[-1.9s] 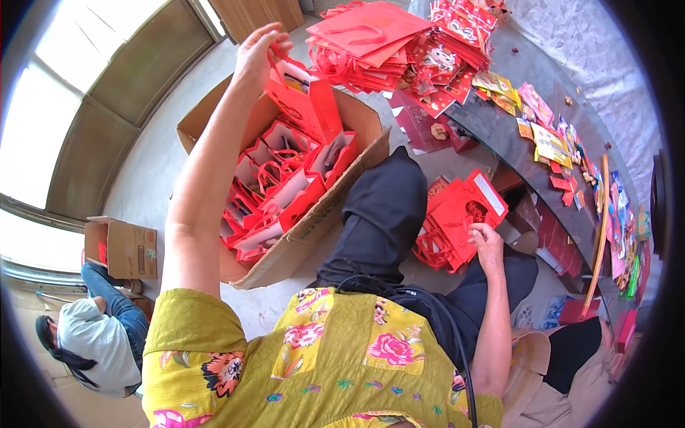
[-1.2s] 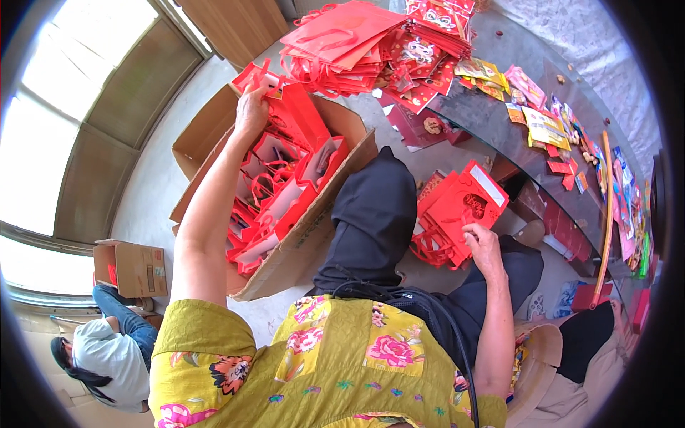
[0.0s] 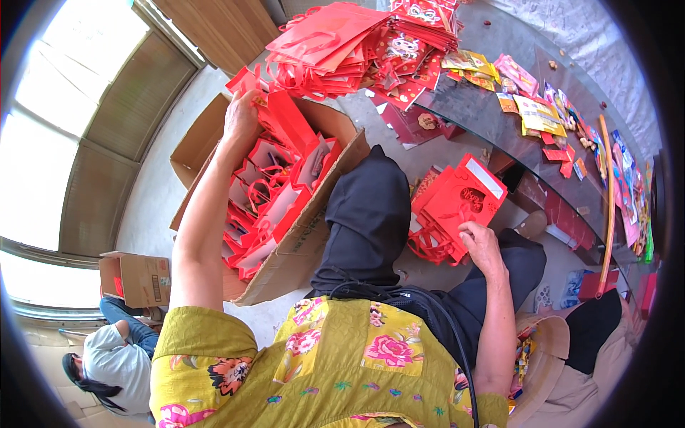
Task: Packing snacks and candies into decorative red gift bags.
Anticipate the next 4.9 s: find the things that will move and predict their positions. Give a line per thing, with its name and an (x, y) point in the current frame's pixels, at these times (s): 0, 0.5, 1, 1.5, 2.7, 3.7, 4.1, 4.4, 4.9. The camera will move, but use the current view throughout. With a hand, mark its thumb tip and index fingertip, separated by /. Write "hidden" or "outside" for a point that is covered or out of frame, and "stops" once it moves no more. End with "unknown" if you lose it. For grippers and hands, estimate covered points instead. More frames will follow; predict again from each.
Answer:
red gift bag with heart print: (463, 198) (463, 198) (463, 198) (463, 198) (463, 198) (463, 198) (467, 199) (477, 198) (481, 228)
left hand: (253, 106)/(260, 95) (245, 112)/(236, 93) (381, 138)/(390, 118) (419, 221)/(425, 214) (420, 240)/(422, 236) (435, 215)/(451, 212) (435, 213)/(449, 211) (453, 206)/(459, 204) (483, 235)/(489, 235)
right hand: (464, 235)/(464, 230) (463, 235)/(463, 229) (455, 237)/(456, 232) (456, 239)/(456, 237) (459, 246)/(459, 241) (455, 248)/(457, 246) (455, 247)/(456, 245) (468, 231)/(467, 224) (471, 228)/(472, 218)

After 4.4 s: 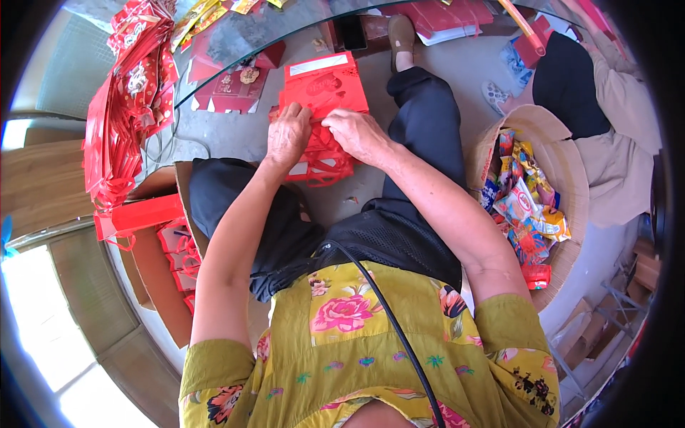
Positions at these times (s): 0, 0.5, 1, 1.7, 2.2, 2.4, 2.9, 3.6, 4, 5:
red gift bag with heart print: (324, 91) (347, 112) (359, 131) (345, 148) (307, 116) (323, 109) (354, 112) (328, 132) (310, 129) (319, 121)
left hand: (306, 124)/(308, 116) (328, 130)/(330, 126) (356, 220)/(356, 198) (209, 118)/(249, 101) (211, 113)/(252, 91) (224, 113)/(267, 93) (284, 128)/(304, 125) (313, 111)/(320, 83) (290, 101)/(297, 78) (303, 89)/(311, 66)
right hand: (335, 130)/(329, 125) (335, 124)/(329, 115) (342, 136)/(330, 124) (331, 176)/(315, 161) (353, 201)/(319, 180) (426, 133)/(449, 39) (407, 105)/(404, 54) (353, 118)/(356, 67) (338, 117)/(341, 81) (354, 115)/(354, 111)

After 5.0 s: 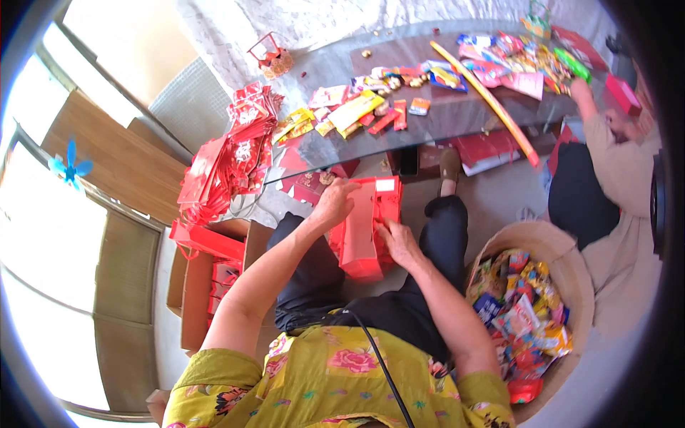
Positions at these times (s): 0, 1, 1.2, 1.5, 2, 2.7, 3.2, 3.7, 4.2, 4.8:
red gift bag with heart print: (360, 227) (354, 229) (347, 233) (343, 236) (345, 233) (352, 229) (342, 233) (338, 239) (348, 232) (347, 217)
left hand: (349, 200)/(358, 185) (337, 193)/(348, 181) (329, 192)/(341, 182) (330, 195)/(342, 185) (329, 195)/(341, 184) (337, 189)/(351, 181) (328, 197)/(339, 187) (329, 204)/(343, 193) (334, 202)/(346, 189) (331, 198)/(338, 178)
right hand: (378, 226)/(381, 224) (389, 225)/(394, 221) (373, 259)/(373, 268) (358, 282)/(361, 293) (360, 310)/(369, 314) (387, 310)/(389, 308) (391, 305)/(396, 302) (407, 368)/(421, 363) (400, 345)/(414, 346) (385, 161)/(379, 151)

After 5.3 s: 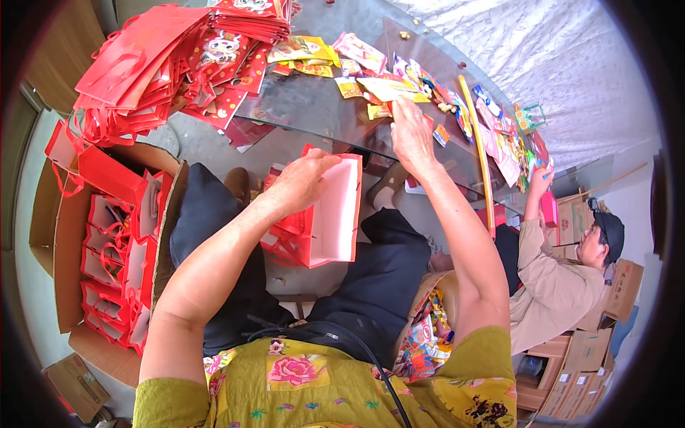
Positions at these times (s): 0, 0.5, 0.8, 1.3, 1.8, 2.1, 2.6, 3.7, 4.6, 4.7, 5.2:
yellow and white snack packet: (387, 89) (395, 153) (371, 209) hidden hidden hidden hidden hidden hidden hidden hidden
pink snack packet: (360, 51) (360, 51) (360, 51) (360, 51) (360, 51) (353, 49) (349, 48) (364, 191) (327, 199) stops
left hand: (317, 179)/(336, 158) (316, 176)/(334, 155) (316, 177)/(334, 155) (317, 181)/(336, 159) (321, 188)/(340, 170) (322, 194)/(341, 176) (325, 196)/(342, 177) (311, 178)/(330, 158) (312, 181)/(330, 161) (313, 183)/(330, 163) (319, 187)/(339, 169)
right hand: (397, 123)/(399, 100) (441, 182)/(435, 155) (396, 234)/(391, 208) (397, 185)/(392, 167) (382, 88)/(383, 70) (368, 57)/(369, 40) (350, 57)/(354, 40) (368, 219)/(385, 206) (359, 220)/(362, 200) (361, 214)/(362, 195) (338, 135)/(336, 117)

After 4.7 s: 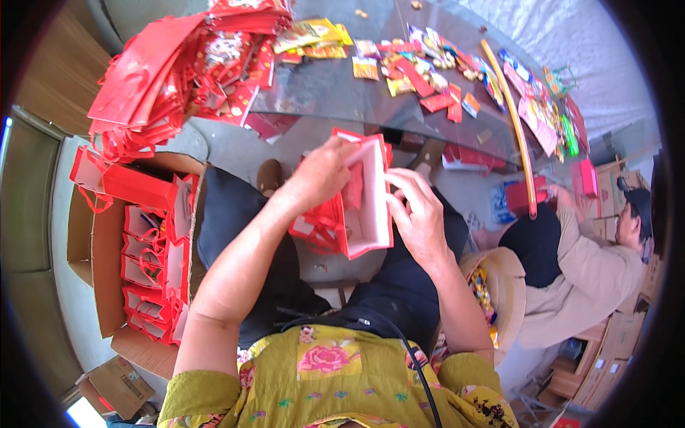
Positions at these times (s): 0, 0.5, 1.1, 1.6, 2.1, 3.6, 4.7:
yellow snack packets: (312, 36) (312, 36) (306, 37) (307, 34) (368, 47) (364, 205) (364, 205)
handful of red-wrapped candies: (443, 102) (443, 102) (443, 102) (443, 102) (443, 102) (443, 102) (428, 87)
left hand: (340, 169)/(355, 146) (347, 172)/(365, 151) (353, 177)/(369, 156) (349, 174)/(368, 151) (345, 170)/(370, 146) (342, 168)/(358, 149) (349, 171)/(370, 147)
right hand: (391, 197)/(390, 177) (358, 117)/(353, 98) (317, 58)/(318, 31) (338, 39)/(330, 32) (399, 73)/(397, 61) (419, 162)/(419, 147) (416, 90)/(425, 69)

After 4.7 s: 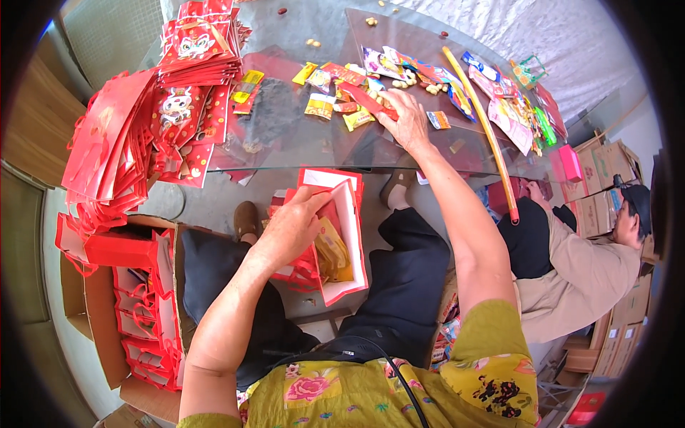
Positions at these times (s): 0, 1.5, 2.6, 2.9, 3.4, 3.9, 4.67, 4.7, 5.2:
handful of red-wrapped candies: (390, 111) (380, 184) hidden hidden hidden hidden hidden hidden hidden
white and purple snack packet: (380, 63) (380, 63) (380, 63) (380, 63) (381, 59) (380, 59) (393, 67) (393, 77) (339, 246)
right hand: (378, 116)/(385, 93) (392, 169)/(386, 163) (390, 132)/(387, 117) (376, 96)/(374, 80) (380, 86)/(377, 74) (380, 83)/(374, 72) (433, 82)/(421, 66) (437, 99)/(423, 79) (385, 268)/(374, 247)

